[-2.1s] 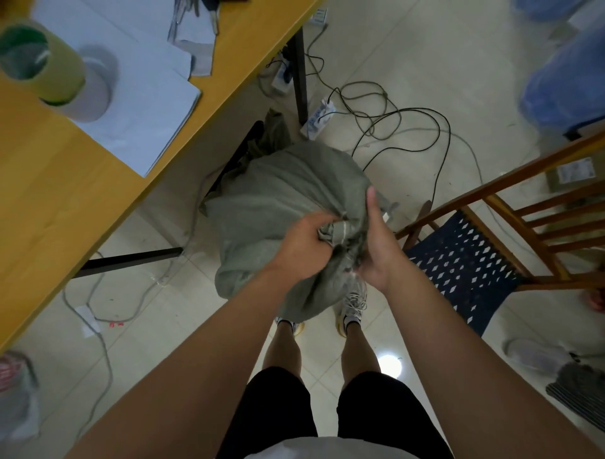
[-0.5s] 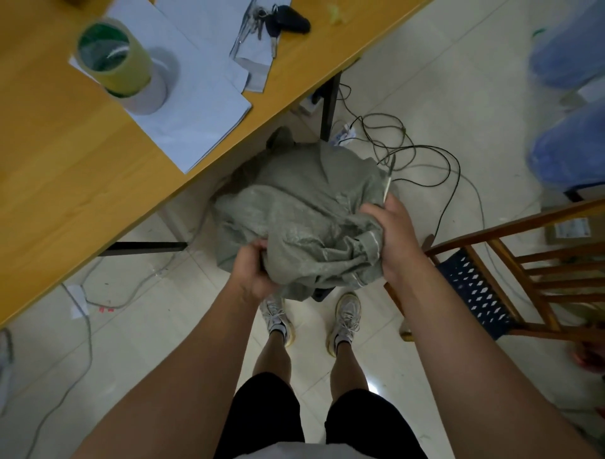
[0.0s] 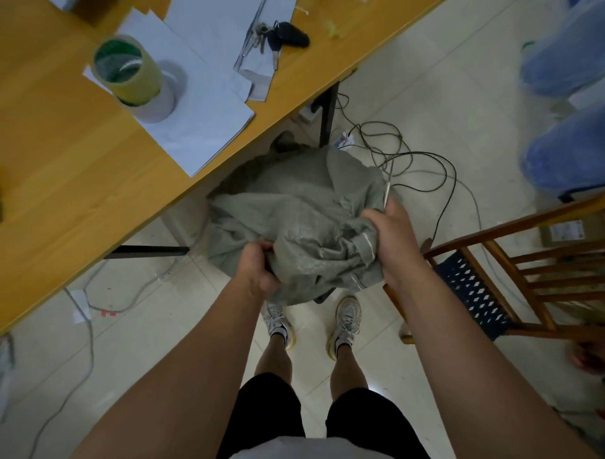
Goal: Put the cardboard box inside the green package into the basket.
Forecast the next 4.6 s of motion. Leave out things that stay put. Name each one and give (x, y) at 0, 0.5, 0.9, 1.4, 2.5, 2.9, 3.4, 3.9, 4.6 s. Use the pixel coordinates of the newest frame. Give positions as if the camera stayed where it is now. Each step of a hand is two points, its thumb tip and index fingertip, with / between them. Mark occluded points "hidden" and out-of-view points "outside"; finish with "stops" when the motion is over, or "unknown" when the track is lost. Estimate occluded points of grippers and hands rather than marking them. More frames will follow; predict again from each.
green woven sack: (298, 222) (297, 223) (322, 215) (317, 203) (307, 209) (305, 206) (302, 233) (296, 232) (294, 224)
white utility knife: (388, 189) (396, 192) (417, 237) (442, 206) (458, 204) (455, 204) (430, 182) (414, 195) (396, 208)
left hand: (283, 242)/(295, 240) (334, 256)/(326, 173) (285, 133)/(300, 122) (264, 138)/(276, 145) (266, 135)/(291, 142) (251, 142)/(266, 138) (341, 276)/(314, 225) (322, 238)/(327, 238) (310, 223)/(311, 218)
right hand: (358, 212)/(355, 192) (362, 198)/(361, 202) (372, 243)/(394, 250) (401, 223)/(405, 211) (404, 218)/(425, 212) (400, 221)/(421, 215) (376, 209)/(395, 201) (405, 181)/(382, 187) (378, 232)/(373, 232)

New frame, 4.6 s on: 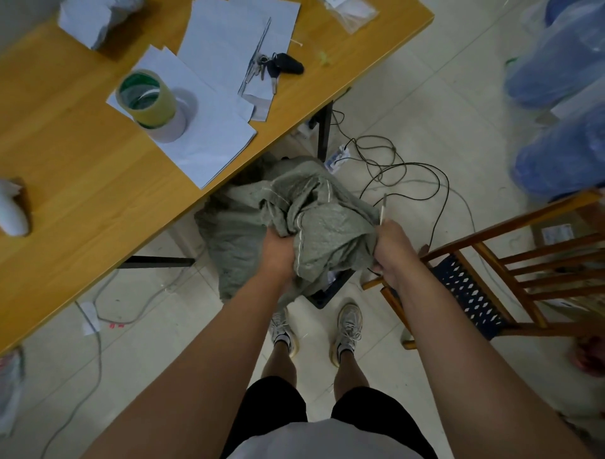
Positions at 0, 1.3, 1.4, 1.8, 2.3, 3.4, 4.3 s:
green woven sack: (293, 227) (318, 238) (320, 238) (309, 243) (304, 240) (315, 235) (313, 235)
white utility knife: (383, 211) hidden hidden (422, 217) (415, 218) hidden (387, 220)
left hand: (307, 225)/(308, 221) (319, 217)/(355, 234) (317, 226)/(347, 243) (317, 233)/(342, 240) (316, 228)/(314, 224) (320, 254)/(335, 258) (299, 259)/(300, 270)
right hand: (367, 232)/(363, 233) (397, 225)/(379, 223) (395, 223)/(382, 230) (390, 220)/(386, 230) (383, 217)/(393, 224) (369, 229)/(383, 227) (355, 247)/(376, 237)

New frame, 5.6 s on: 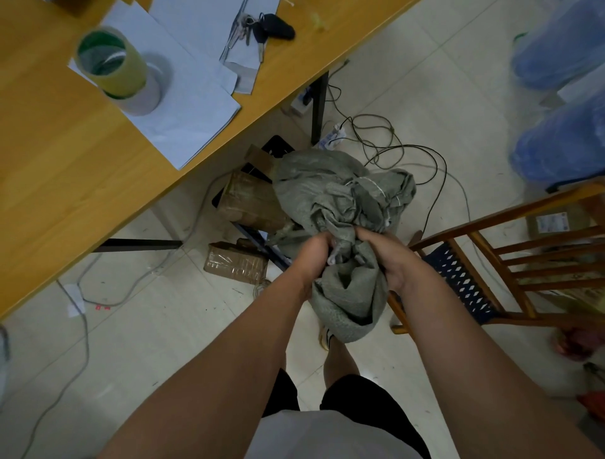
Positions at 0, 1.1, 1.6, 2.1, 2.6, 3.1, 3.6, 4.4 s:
green woven sack: (342, 227) hidden (351, 244) (348, 253) (332, 247) (331, 243) (333, 240) (330, 226)

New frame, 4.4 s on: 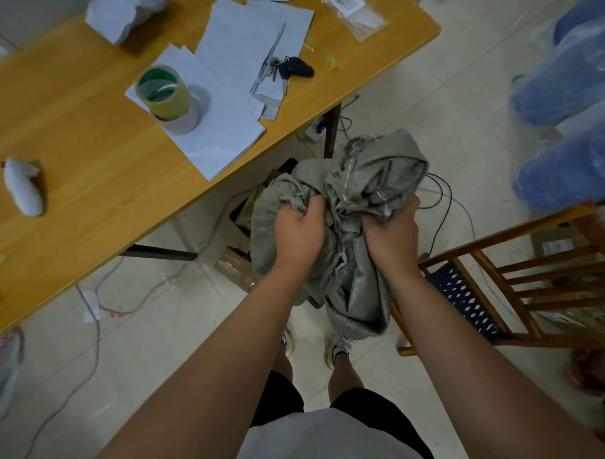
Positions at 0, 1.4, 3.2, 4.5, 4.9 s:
green woven sack: (340, 227) (335, 221) (297, 216) (282, 210) (287, 217)
white utility knife: hidden hidden (383, 247) hidden (370, 215)
left hand: (319, 195)/(315, 217) (356, 220)/(314, 201) (284, 208)/(275, 208) (253, 207)/(253, 209) (268, 211)/(265, 220)
right hand: (362, 206)/(394, 189) (353, 204)/(368, 202) (358, 256)/(357, 253) (356, 214)/(346, 219) (345, 234)/(336, 229)

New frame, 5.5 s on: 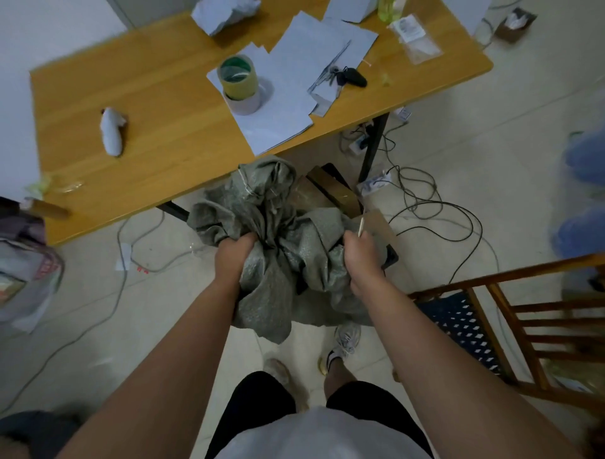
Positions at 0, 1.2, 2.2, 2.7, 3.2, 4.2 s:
green woven sack: (284, 248) (159, 383) (243, 448) outside (185, 448) (178, 449)
white utility knife: (361, 226) (233, 295) (401, 330) (282, 382) (374, 342) (283, 395)
left hand: (258, 232)/(252, 240) (165, 390)/(161, 348) (118, 408)/(129, 409) (97, 435)/(78, 376) (37, 415)/(32, 403) (4, 436)/(7, 411)
right hand: (343, 233)/(340, 232) (181, 317)/(213, 298) (362, 351)/(372, 340) (279, 409)/(283, 400) (349, 363)/(364, 345) (289, 419)/(295, 423)

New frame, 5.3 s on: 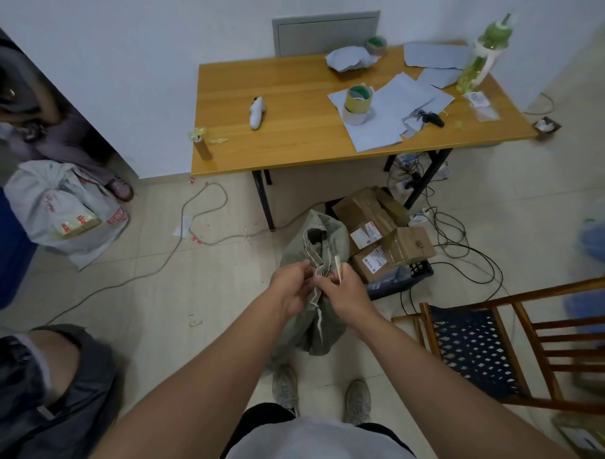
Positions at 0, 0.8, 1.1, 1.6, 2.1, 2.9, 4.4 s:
green woven sack: (310, 284) (313, 281) (323, 296) (337, 297) (330, 302) (325, 308) (331, 276)
white utility knife: (338, 268) (350, 221) (362, 217) (407, 219) (412, 221) (404, 226) (440, 222)
left hand: (312, 264)/(320, 269) (275, 243)/(252, 206) (278, 242)/(277, 239) (281, 250)/(276, 255) (301, 289)/(288, 303) (249, 285)/(243, 282) (268, 230)/(257, 232)
right hand: (313, 276)/(324, 279) (359, 245)/(360, 238) (370, 243)/(371, 235) (410, 247)/(415, 237) (416, 247)/(422, 233) (404, 253)/(411, 241) (433, 245)/(447, 228)

